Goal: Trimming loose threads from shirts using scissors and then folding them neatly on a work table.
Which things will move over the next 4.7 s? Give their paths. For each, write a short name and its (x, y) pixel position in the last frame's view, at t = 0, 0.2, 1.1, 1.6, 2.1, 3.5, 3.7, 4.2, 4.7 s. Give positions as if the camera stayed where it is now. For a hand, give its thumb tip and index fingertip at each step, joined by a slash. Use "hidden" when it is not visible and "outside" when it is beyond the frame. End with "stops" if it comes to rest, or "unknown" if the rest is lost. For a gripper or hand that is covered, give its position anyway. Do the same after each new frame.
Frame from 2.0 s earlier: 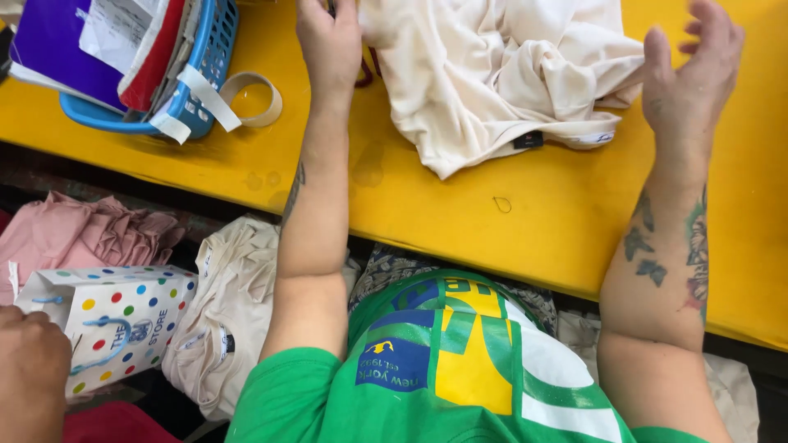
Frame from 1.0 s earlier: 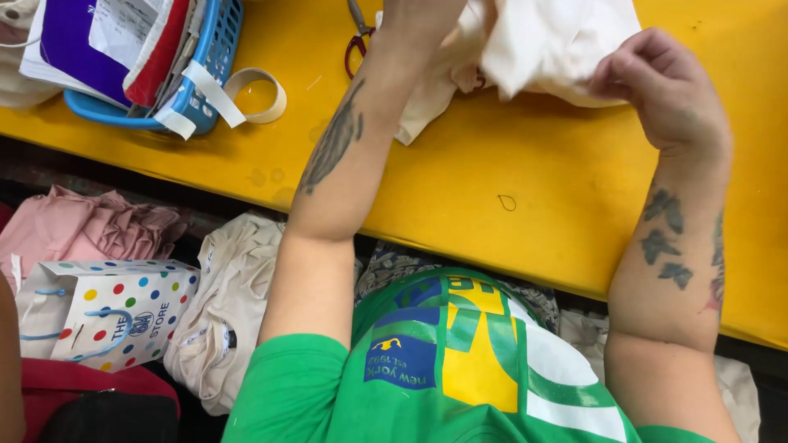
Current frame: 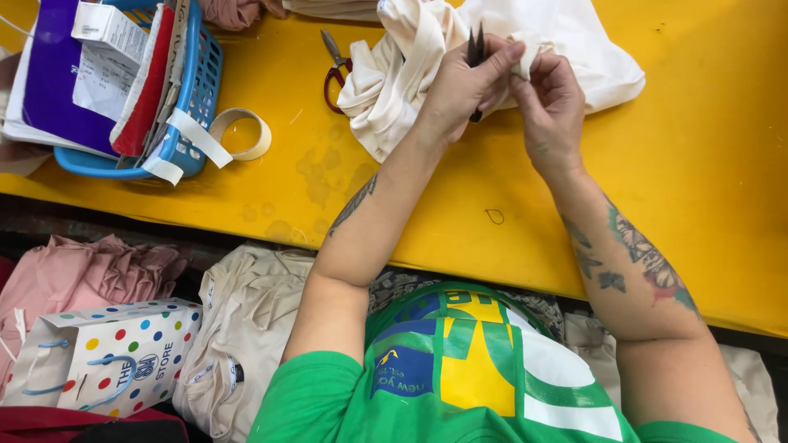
cream T-shirt: (517, 55) (509, 58) (503, 63) (496, 67) (481, 65) (512, 54) (504, 60) (539, 73) (543, 72)
black thread snips: (475, 64) (456, 59) (444, 54) (456, 44) (462, 116) hidden hidden (423, 57) (426, 50)
left hand: (517, 46)/(510, 61) (490, 34)/(483, 53) (484, 45)/(477, 60) (472, 55)/outside (466, 125)/(465, 85) outside outside (445, 55)/(448, 53) (447, 53)/(450, 53)
right hand: (510, 77)/(522, 71) (566, 52)/(566, 61) (577, 64)/(563, 79) (521, 91)/(506, 91) (494, 106)/(478, 90) unknown

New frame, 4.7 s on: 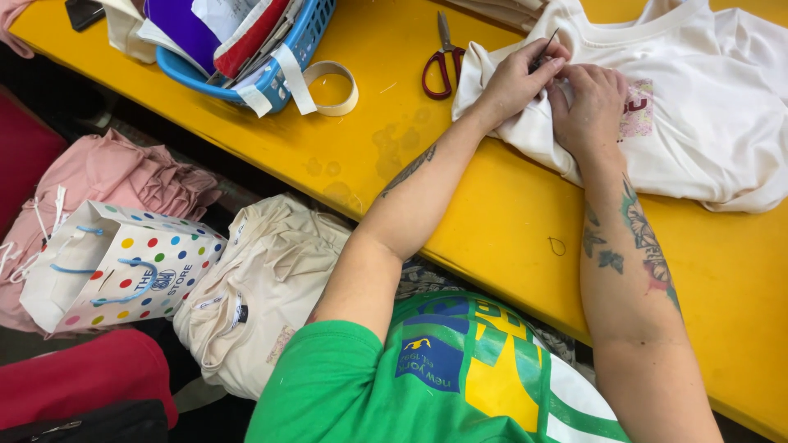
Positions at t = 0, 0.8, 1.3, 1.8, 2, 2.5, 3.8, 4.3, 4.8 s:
cream T-shirt: (646, 111) (647, 107) (648, 109) (647, 107) (646, 108) (644, 102) (529, 108) (536, 111) (533, 115)
left hand: (564, 61)/(566, 62) (562, 62)/(564, 63) (562, 64)/(565, 63) (562, 64)/(565, 63) (563, 64)/(565, 64) (564, 66)/(566, 64) (551, 64)/(540, 71) (554, 62)/(557, 43) (557, 66)/(562, 47)

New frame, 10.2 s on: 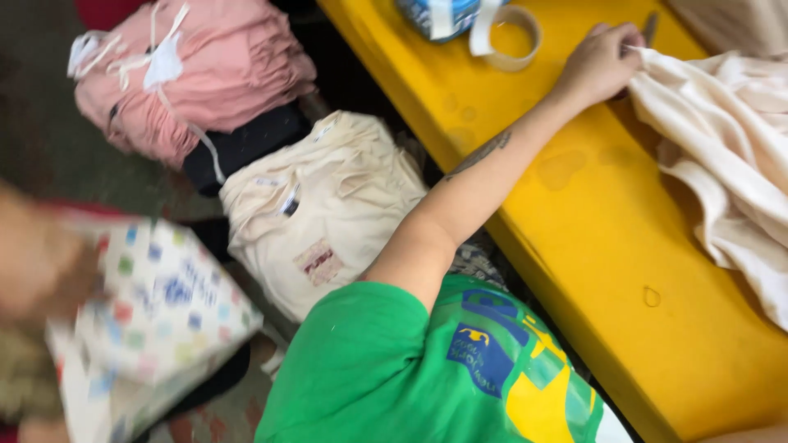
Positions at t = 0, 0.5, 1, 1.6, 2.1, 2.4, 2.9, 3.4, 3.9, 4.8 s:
cream T-shirt: (733, 154) outside outside outside outside outside outside outside outside outside
black thread snips: hidden (644, 69) (637, 40) outside outside outside (718, 92) stops
red-handled scissors: (648, 32) (648, 32) (648, 32) (648, 32) (648, 32) (648, 32) (648, 32) (655, 53) (664, 50) (773, 173)
left hand: (599, 11)/(608, 2) (669, 23)/(686, 3) (663, 13)/(676, 1) outside outside outside (695, 38)/(696, 43) (645, 69)/(627, 59) (655, 63)/(674, 53) (703, 178)/(778, 143)

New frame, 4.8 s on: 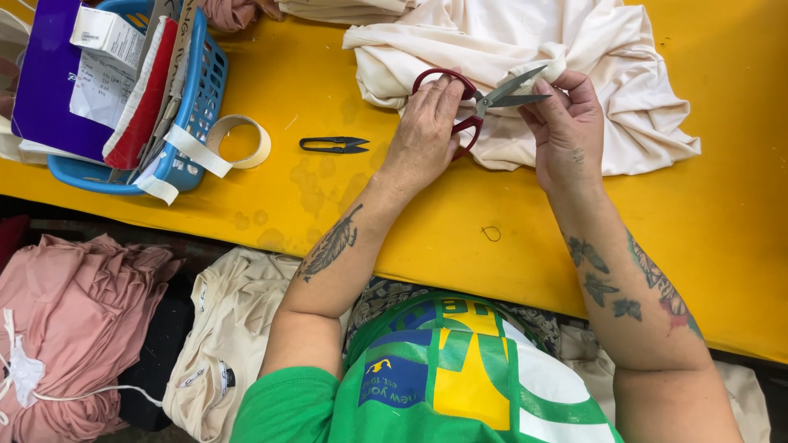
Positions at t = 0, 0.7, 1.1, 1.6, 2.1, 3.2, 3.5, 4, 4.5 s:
cream T-shirt: (523, 74) (521, 76) (523, 75) (519, 83) (515, 83) (509, 66) (508, 66) (515, 68) (518, 63)
red-handled scissors: (478, 105) (475, 103) (479, 107) (334, 86) (312, 73) (493, 97) (492, 96) (489, 91) (488, 86)
left hand: (453, 134)/(460, 84) (444, 130)/(460, 84) (450, 136)/(460, 92) (333, 102)/(322, 88) (333, 81)/(318, 60) (488, 126)/(492, 83) (486, 124)/(492, 83) (471, 112)/(482, 71) (477, 109)/(479, 72)
right hand: (540, 85)/(550, 82) (533, 87)/(544, 84) (534, 90)/(544, 83) (568, 73)/(569, 56) (556, 81)/(561, 54) (515, 96)/(513, 84) (517, 94)/(514, 87) (565, 71)/(571, 63) (564, 77)/(575, 64)

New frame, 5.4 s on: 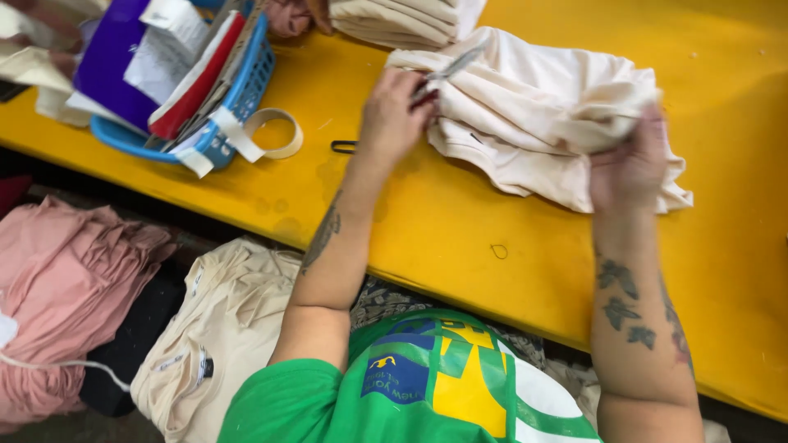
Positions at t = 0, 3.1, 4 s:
cream T-shirt: (542, 117) (585, 130) (544, 139)
red-handled scissors: (433, 80) (306, 100) (339, 73)
left hand: (435, 103)/(425, 81) (590, 38)/(588, 46) (330, 85)/(328, 81)

